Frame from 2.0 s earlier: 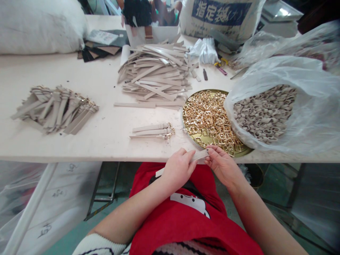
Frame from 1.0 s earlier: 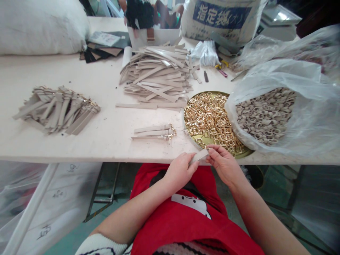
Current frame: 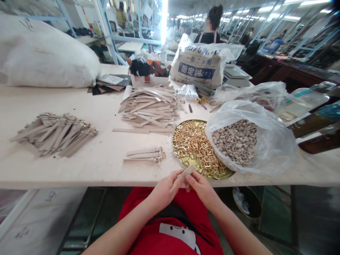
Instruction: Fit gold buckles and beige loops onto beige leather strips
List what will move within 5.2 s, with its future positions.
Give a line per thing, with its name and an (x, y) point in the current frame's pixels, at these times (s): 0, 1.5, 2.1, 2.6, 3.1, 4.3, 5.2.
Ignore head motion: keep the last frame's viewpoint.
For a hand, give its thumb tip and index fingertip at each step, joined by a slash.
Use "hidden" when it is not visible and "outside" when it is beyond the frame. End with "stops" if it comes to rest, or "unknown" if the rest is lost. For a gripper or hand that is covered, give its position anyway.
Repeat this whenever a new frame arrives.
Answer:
beige leather strip: (185, 174) hidden hidden (175, 204) (172, 211) (171, 209) (179, 191)

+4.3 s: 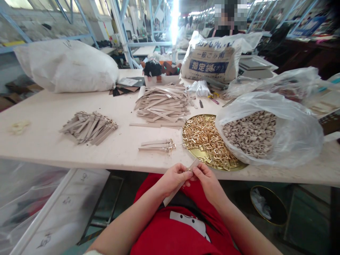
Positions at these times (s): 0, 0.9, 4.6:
beige leather strip: (178, 187) (186, 174) (189, 165)
left hand: (194, 173)/(188, 174) (194, 173)/(188, 175) (192, 165)/(188, 171)
right hand: (194, 167)/(191, 170) (192, 170)/(194, 172) (200, 159)/(193, 160)

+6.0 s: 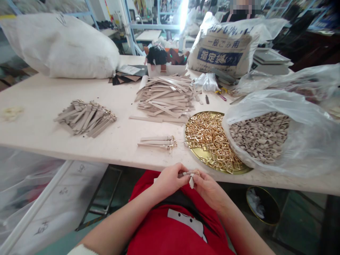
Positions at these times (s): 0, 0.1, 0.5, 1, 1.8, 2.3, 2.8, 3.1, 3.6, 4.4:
beige leather strip: (183, 175) (184, 177) (186, 181) (187, 188) (185, 189) (188, 192) (179, 173) (156, 150) stops
small beige loop: hidden hidden (191, 179) (191, 190) (190, 189) (192, 193) (182, 172) (176, 164) (169, 152) (169, 152)
gold buckle: (193, 173) (196, 172) (203, 178) (199, 188) (201, 188) (201, 193) (191, 174) (170, 151) (173, 152) (173, 152)
beige leather strip: (147, 118) (147, 118) (147, 118) (147, 118) (147, 118) (147, 118) (147, 118) (147, 118) (150, 123) (205, 181)
left hand: (191, 178)/(188, 176) (190, 180)/(188, 178) (194, 184)/(193, 179) (191, 190)/(193, 187) (193, 190)/(187, 198) (196, 193)/(190, 200) (183, 173)/(179, 177) (161, 148)/(159, 145) (146, 123)/(146, 125) (203, 166)/(202, 165)
right hand: (194, 175)/(192, 176) (196, 172)/(196, 176) (195, 177)/(195, 176) (193, 187)/(191, 189) (194, 184)/(193, 186) (193, 190)/(189, 186) (186, 171)/(182, 166) (182, 162)/(180, 156) (185, 159)/(182, 156) (234, 139)/(236, 142)

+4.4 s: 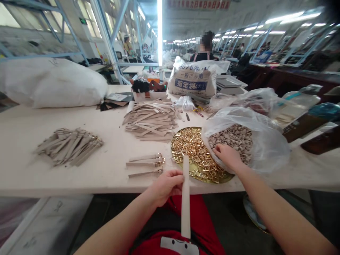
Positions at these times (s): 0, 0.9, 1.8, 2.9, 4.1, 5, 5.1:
beige leather strip: (186, 195) (165, 169) (177, 187) (182, 183) (172, 184) (176, 187) (177, 186)
small beige loop: hidden (200, 180) (192, 179) (181, 185) hidden (177, 187) (176, 188)
left hand: (186, 180)/(186, 179) (168, 172)/(167, 172) (181, 186)/(183, 193) (179, 186)/(181, 179) (182, 176)/(181, 180) (179, 186)/(178, 195) (179, 188)/(179, 195)
right hand: (213, 150)/(215, 153) (201, 176)/(200, 179) (194, 177)/(193, 179) (182, 183)/(180, 187) (184, 178)/(182, 168) (184, 180)/(185, 180) (182, 181)/(185, 183)

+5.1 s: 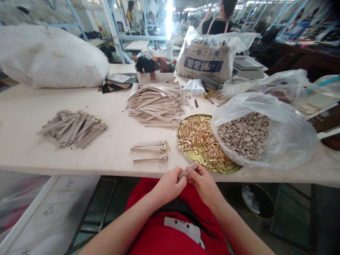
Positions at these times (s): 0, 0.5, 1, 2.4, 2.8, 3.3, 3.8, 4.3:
gold buckle: (191, 166) (185, 171) (184, 172) (186, 173) (185, 170) (186, 173) stops
right hand: (190, 169)/(191, 171) (188, 172)/(187, 173) (187, 173)/(186, 175) (188, 170)/(187, 173) (188, 171)/(187, 173) (189, 172)/(188, 174) (192, 173)/(190, 172) (192, 172)/(193, 174)

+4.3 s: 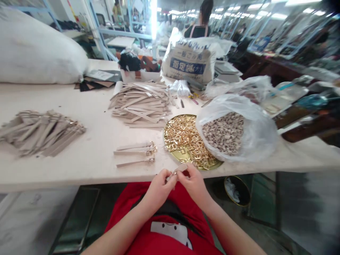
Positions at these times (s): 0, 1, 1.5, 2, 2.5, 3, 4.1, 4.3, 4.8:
beige leather strip: (176, 171) (175, 171) (176, 161) (173, 172) (175, 171) (172, 174) (171, 181) (170, 183) (171, 191)
gold buckle: (174, 174) (170, 173) (174, 172) (177, 171) (174, 170) (166, 172) (181, 171) (185, 176) (184, 189)
small beige loop: hidden hidden (184, 162) (179, 173) (177, 174) (174, 178) (174, 178) (175, 181) (174, 190)
left hand: (178, 175)/(174, 182) (181, 173)/(176, 179) (177, 165)/(179, 166) (177, 174)/(177, 180) (174, 173)/(174, 181) (170, 177)/(170, 170) (177, 186)/(176, 181) (177, 186)/(176, 182) (177, 192)/(178, 191)
right hand: (180, 172)/(181, 175) (224, 136)/(222, 138) (187, 158)/(182, 154) (180, 168)/(176, 165) (178, 169)/(174, 172) (183, 169)/(177, 175) (178, 173)/(180, 170) (176, 177)/(178, 175) (177, 188)/(176, 190)

